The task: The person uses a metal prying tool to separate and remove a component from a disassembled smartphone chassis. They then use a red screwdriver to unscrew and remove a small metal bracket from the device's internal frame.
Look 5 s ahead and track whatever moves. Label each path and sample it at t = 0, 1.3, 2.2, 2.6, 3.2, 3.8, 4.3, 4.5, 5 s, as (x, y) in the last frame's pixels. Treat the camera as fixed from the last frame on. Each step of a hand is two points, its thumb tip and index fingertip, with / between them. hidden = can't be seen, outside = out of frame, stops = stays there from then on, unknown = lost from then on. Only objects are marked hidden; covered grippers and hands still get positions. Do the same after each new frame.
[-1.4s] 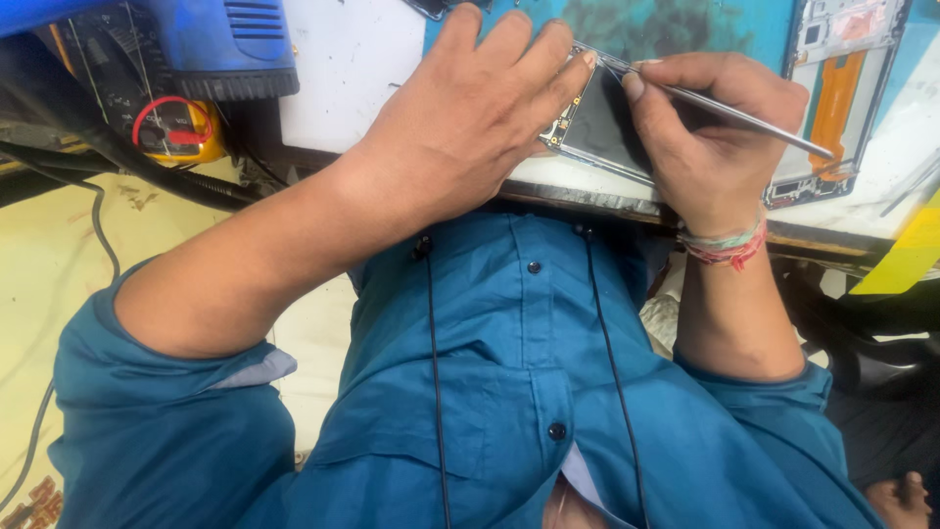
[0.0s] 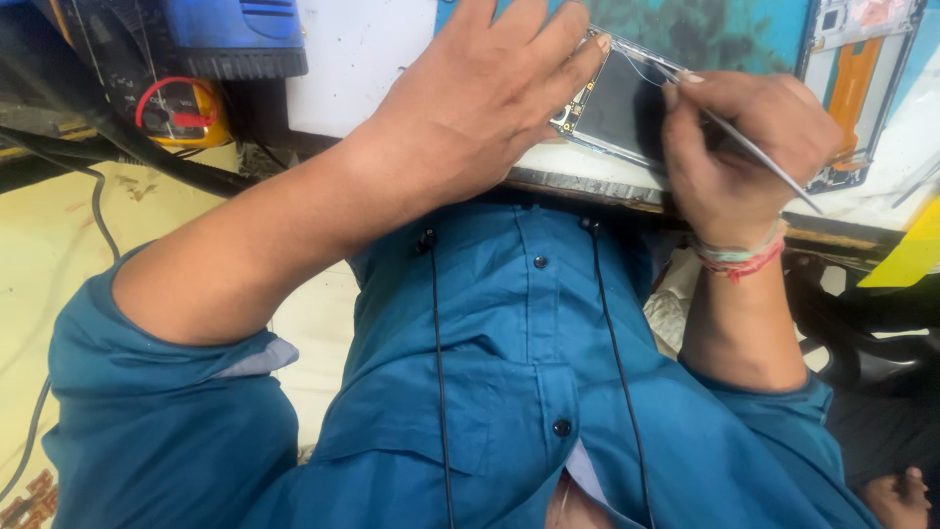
metal tweezers: (739, 137) (847, 143) (844, 132) (847, 130) (826, 140) (812, 131) (872, 136) (844, 159) (849, 148)
phone chassis with circuit board: (609, 97) (630, 103) (631, 113) stops
left hand: (550, 129)/(588, 32) (567, 140)/(570, 66) (568, 149)/(576, 68) stops
right hand: (684, 93)/(687, 91) (785, 108)/(806, 96) (745, 94)/(769, 79) (759, 103)/(811, 88) (739, 111)/(755, 99) (724, 107)/(756, 97) (790, 104)/(818, 95) (762, 128)/(781, 117) (760, 121)/(772, 112)

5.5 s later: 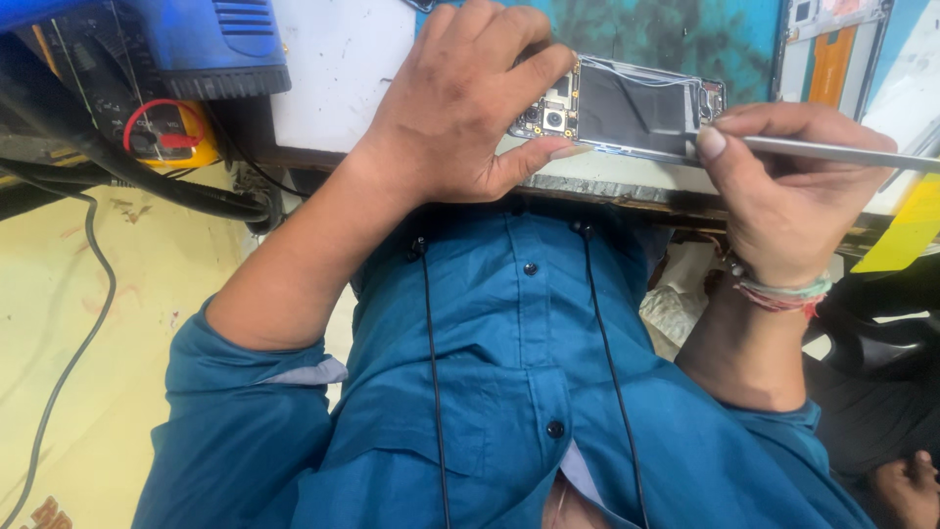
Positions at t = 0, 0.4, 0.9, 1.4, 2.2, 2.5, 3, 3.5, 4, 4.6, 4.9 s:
metal tweezers: (801, 148) (869, 88) (774, 77) (734, 25) (732, 21) (731, 27) (745, 49) (798, 42) (855, 51) (771, 98) (763, 95)
left hand: (553, 147)/(553, 63) (549, 148)/(553, 65) (548, 152)/(553, 66) (550, 157)/(558, 59) (540, 159)/(555, 59) (548, 160)/(556, 63) (551, 164)/(559, 57) (540, 161)/(559, 57) stops
right hand: (714, 132)/(727, 129) (795, 67)/(829, 47) (676, 71)/(685, 60) (641, 47)/(658, 32) (646, 33)/(663, 18) (642, 42)/(659, 31) (661, 65)/(695, 37) (691, 64)/(724, 45) (778, 87)/(790, 67) (694, 88)/(704, 71) (690, 86)/(698, 73)

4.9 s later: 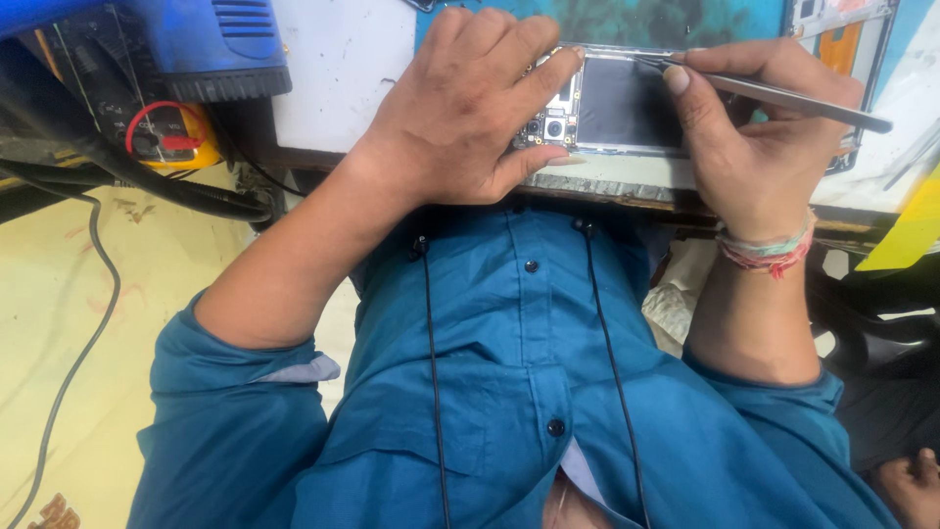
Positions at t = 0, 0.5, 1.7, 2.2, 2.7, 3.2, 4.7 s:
metal tweezers: (764, 93) hidden hidden (742, 197) (671, 190) (607, 184) (767, 217)
phone chassis with circuit board: (607, 100) (605, 97) hidden (594, 84) (591, 91) (600, 91) (526, 71)
gray phone frame with clear film: (840, 51) (840, 51) (840, 51) (840, 51) (840, 51) (840, 51) (743, 63)
orange flex cable: (839, 53) (839, 53) (839, 53) (839, 53) (839, 53) (839, 53) (751, 73)
right hand: (691, 84)/(699, 70) (866, 23)/outside (815, 210)/(914, 163) (706, 147)/(746, 123) (570, 147)/(620, 80) (551, 190)/(590, 127) (666, 169)/(805, 120)

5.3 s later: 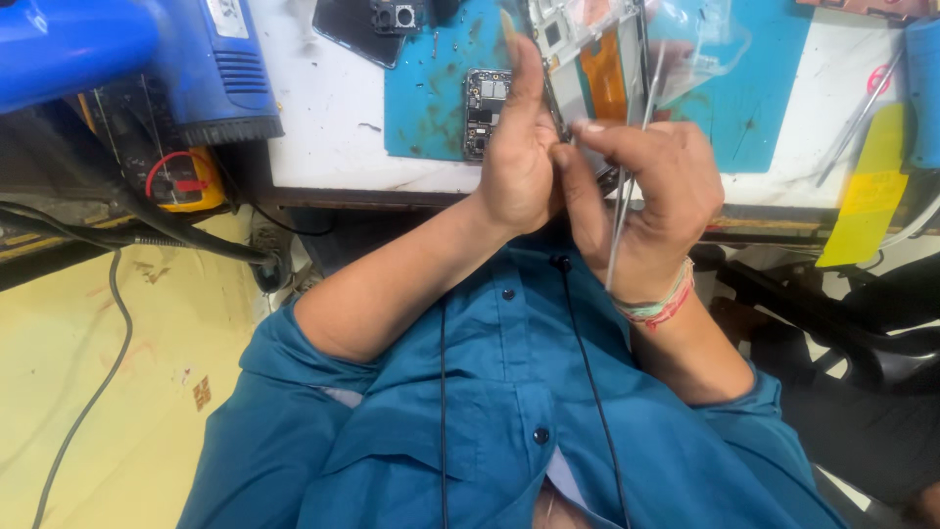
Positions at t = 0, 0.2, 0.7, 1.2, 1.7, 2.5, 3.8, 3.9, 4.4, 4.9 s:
metal tweezers: (632, 169) (651, 156) (789, 111) (820, 147) (762, 136) (851, 135) (888, 168) (877, 155) (712, 215) (645, 139)
gray phone frame with clear film: (595, 66) (599, 69) (576, 85) (579, 87) (581, 88) (583, 93) (586, 99) (589, 99) (590, 106) (602, 102)
orange flex cable: (604, 81) (606, 86) (593, 93) (594, 96) (595, 99) (599, 103) (601, 107) (604, 107) (606, 115) (606, 150)
small black piece: hidden hidden (762, 49) (767, 52) (767, 52) (781, 64) (777, 83) stops
left hand: (512, 60)/(631, 32) (527, 67)/(629, 40) (494, 41)/(612, 30) (498, 49)/(616, 25) (501, 56)/(620, 29) (511, 53)/(617, 41) (514, 58)/(623, 48) (513, 61)/(628, 40) (515, 56)/(634, 61) (535, 75)/(597, 53)
right hand: (567, 142)/(590, 126) (597, 142)/(622, 132) (800, 73)/(789, 62) (809, 109)/(850, 78) (747, 117)/(776, 87) (861, 110)/(830, 102) (887, 149)/(867, 132) (858, 140)/(845, 127) (680, 155)/(705, 131) (650, 103)/(639, 59)

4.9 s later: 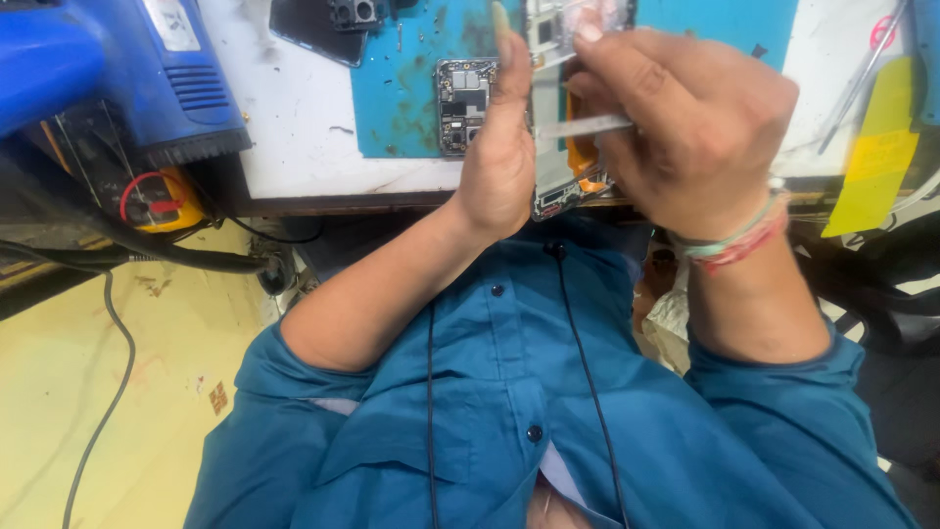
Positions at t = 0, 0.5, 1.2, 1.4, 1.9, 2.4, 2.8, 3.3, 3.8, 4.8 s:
metal tweezers: (609, 123) (593, 134) (597, 163) (598, 176) (611, 177) (609, 160) (654, 192) (690, 134) (827, 129) (777, 130)
gray phone frame with clear film: (573, 81) (570, 81) (587, 80) (590, 77) (567, 74) (585, 69) (567, 53) (573, 63) (551, 36) (551, 38)
orange flex cable: (582, 132) (579, 122) (585, 123) (586, 126) (585, 127) (589, 125) (604, 126) (623, 114) (640, 70) (647, 51)
left hand: (496, 60)/(564, 29) (527, 74)/(559, 24) (516, 64)/(551, 28) (512, 53)/(600, 46) (496, 77)/(531, 19) (528, 22)/(622, 43) (513, 17)/outside (529, 2)/(598, 17) (565, 63)/(592, 33) (601, 80)/(620, 56)
right hand: (613, 83)/(591, 38) (632, 87)/(605, 68) (633, 115)/(612, 89) (615, 120)/(603, 104) (611, 129)/(611, 84) (628, 126)/(599, 96) (606, 134)/(605, 117) (664, 110)/(653, 59) (836, 114)/(790, 98) (699, 109)/(719, 87)

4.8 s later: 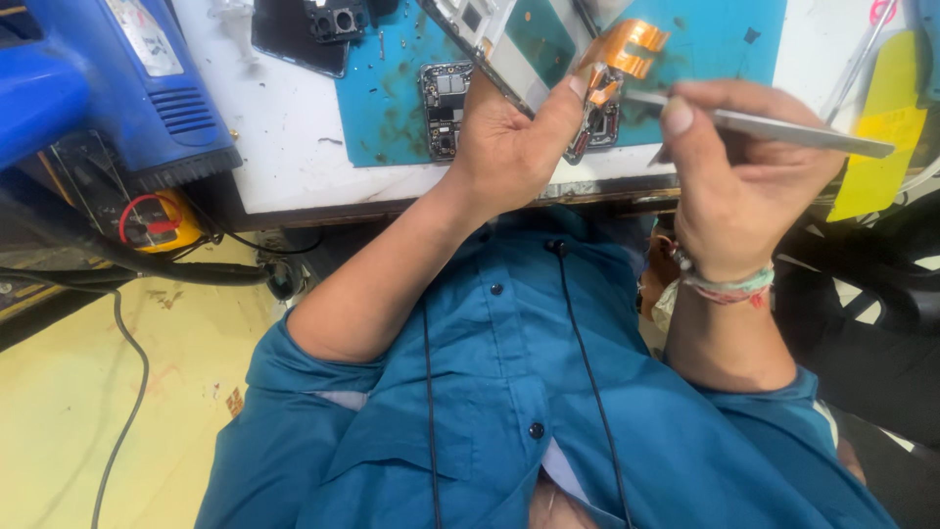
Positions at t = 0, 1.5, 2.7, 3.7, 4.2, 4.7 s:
metal tweezers: (756, 125) (644, 75) (667, 114) (831, 45) (753, 68) (637, 91)
gray phone frame with clear film: (526, 44) (542, 75) (575, 83) hidden hidden hidden
orange flex cable: (623, 51) (566, 83) (643, 145) (739, 73) (682, 92) (587, 103)
left hand: (579, 83)/(596, 58) (485, 15)/(564, 9) (576, 33)/(596, 28) unknown
right hand: (677, 108)/(696, 85) (604, 91)/(609, 36) (619, 121)/(625, 112) (758, 57)/(758, 54) (699, 87)/(692, 83) (588, 122)/(592, 117)

